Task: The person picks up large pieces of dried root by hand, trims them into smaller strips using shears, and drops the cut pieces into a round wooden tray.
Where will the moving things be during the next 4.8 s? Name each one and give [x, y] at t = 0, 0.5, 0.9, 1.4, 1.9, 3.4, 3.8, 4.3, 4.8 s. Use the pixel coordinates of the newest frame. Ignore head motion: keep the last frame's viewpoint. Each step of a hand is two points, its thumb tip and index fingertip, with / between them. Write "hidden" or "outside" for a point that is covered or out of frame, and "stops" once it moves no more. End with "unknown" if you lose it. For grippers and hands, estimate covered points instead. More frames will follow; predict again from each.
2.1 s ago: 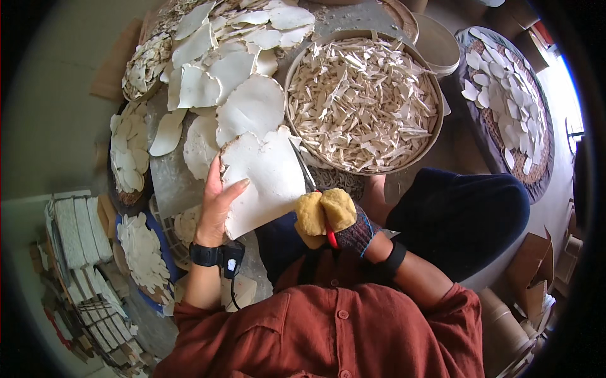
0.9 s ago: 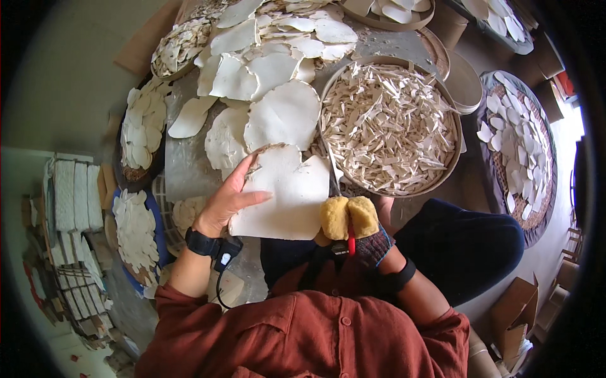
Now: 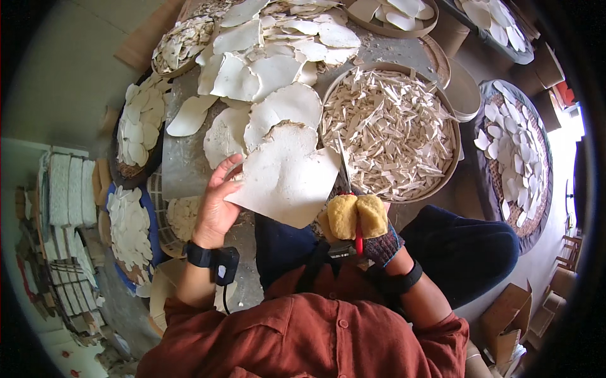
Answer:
red shears with yellow padded handles: [353, 198] [346, 215] [348, 223] [343, 228] [339, 227] [344, 208] [341, 211] [334, 216] [333, 217]
large notched white root slice: [286, 176] [276, 160] [280, 154] [270, 154] [256, 171] [285, 173] [284, 175] [278, 181] [266, 174]
left hand: [237, 180]/[236, 154] [257, 174]/[248, 143] [260, 160]/[255, 130] [246, 161]/[251, 140] [239, 177]/[233, 179] [281, 191]/[263, 160] [279, 190]/[253, 157] [267, 195]/[248, 157] [254, 190]/[238, 149]
right hand: [374, 193]/[351, 191] [341, 238]/[336, 222] [346, 251]/[339, 234] [347, 243]/[334, 235] [360, 224]/[340, 228] [352, 208]/[331, 208] [334, 225]/[327, 219] [324, 233]/[318, 223] [332, 232]/[322, 224]

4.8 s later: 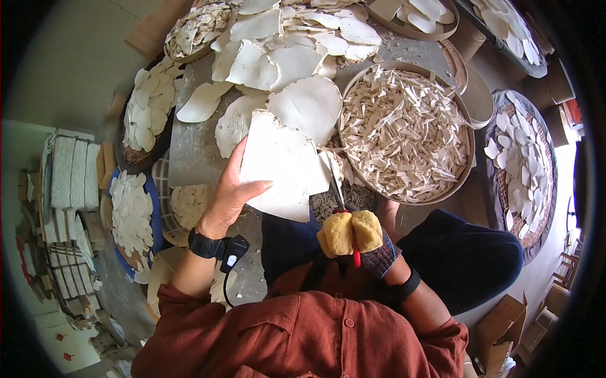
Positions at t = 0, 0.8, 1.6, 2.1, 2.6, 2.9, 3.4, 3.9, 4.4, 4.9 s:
red shears with yellow padded handles: [346, 215] [345, 221] [346, 216] [337, 222] [345, 212] [344, 210] [351, 214] [347, 225] [349, 229] [368, 207]
large notched white root slice: [282, 166] [282, 156] [282, 168] [285, 167] [269, 153] [293, 171] [290, 167] [264, 147] [272, 155] [286, 142]
left hand: [269, 182]/[254, 139] [259, 164]/[255, 133] [260, 169]/[265, 172] [263, 174]/[269, 178] [239, 168]/[239, 152] [272, 187]/[264, 156] [263, 181]/[265, 155] [241, 153]/[244, 155] [250, 157]/[253, 160] [260, 170]/[263, 154]
right hand: [343, 229]/[333, 221] [346, 248]/[336, 228] [370, 223]/[341, 216] [330, 246]/[324, 233] [340, 226]/[333, 215] [336, 227]/[330, 214] [350, 227]/[341, 215] [354, 233]/[339, 226] [350, 256]/[337, 237] [365, 222]/[353, 216]

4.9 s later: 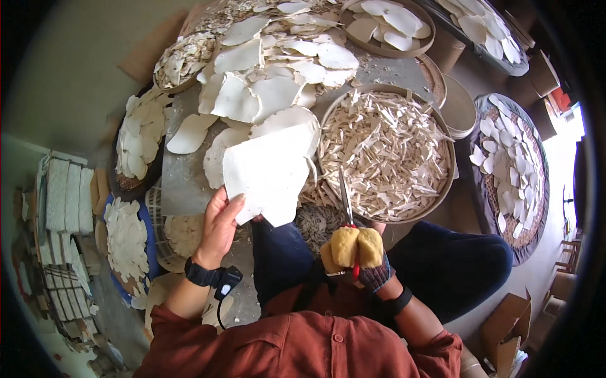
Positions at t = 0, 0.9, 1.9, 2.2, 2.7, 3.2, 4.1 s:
red shears with yellow padded handles: [351, 229] [337, 235] [339, 230] [347, 222] [343, 244] [337, 246] [332, 248]
large notched white root slice: [268, 173] [286, 194] [273, 200] [288, 210] [205, 162] [183, 141] [172, 137]
left hand: [245, 200]/[247, 185] [272, 224]/[266, 202] [250, 225]/[248, 205] [265, 233]/[263, 205] [180, 165]/[175, 151] [181, 161]/[167, 149] [279, 151]/[255, 116]
right hand: [349, 243]/[338, 238] [330, 251]/[324, 241] [347, 243]/[335, 232] [336, 242]/[333, 228] [337, 266]/[337, 253] [333, 259]/[333, 256] [339, 239]/[327, 236]

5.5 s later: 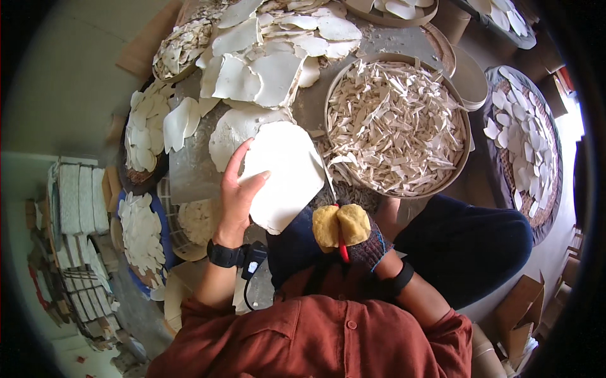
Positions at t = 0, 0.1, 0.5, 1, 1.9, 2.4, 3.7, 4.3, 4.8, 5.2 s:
large rounded white root slice: [282, 174] [281, 174] [283, 182] [285, 192] [284, 172] [276, 179] [282, 172] [284, 181] [285, 199] [283, 202]
right hand: [325, 239]/[324, 219] [324, 238]/[322, 221] [323, 240]/[323, 219] [339, 219]/[330, 209] [329, 233]/[330, 213] [343, 215]/[330, 205] [327, 226]/[321, 217] [331, 227]/[323, 220] [332, 233]/[326, 216] [342, 228]/[328, 218]

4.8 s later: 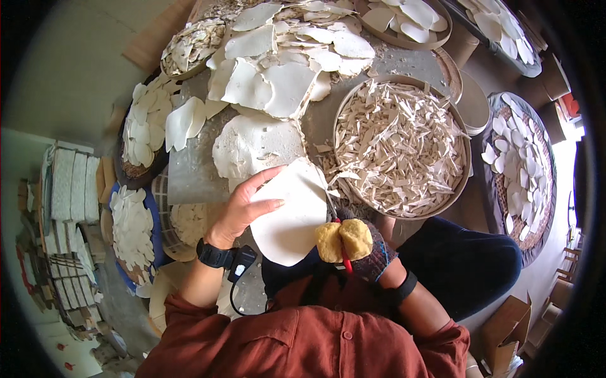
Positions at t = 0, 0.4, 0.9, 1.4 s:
red shears with yellow padded handles: [338, 224] [340, 228] [344, 238] [377, 226]
large rounded white root slice: [289, 212] [287, 214] [285, 230] [297, 218]
left hand: [281, 204]/[284, 170] [281, 205]/[286, 172] [281, 219]/[293, 200] [268, 219]/[280, 221]
right hand: [331, 247]/[326, 230] [342, 243]/[328, 232] [350, 243]/[335, 243] [390, 220]/[365, 222]

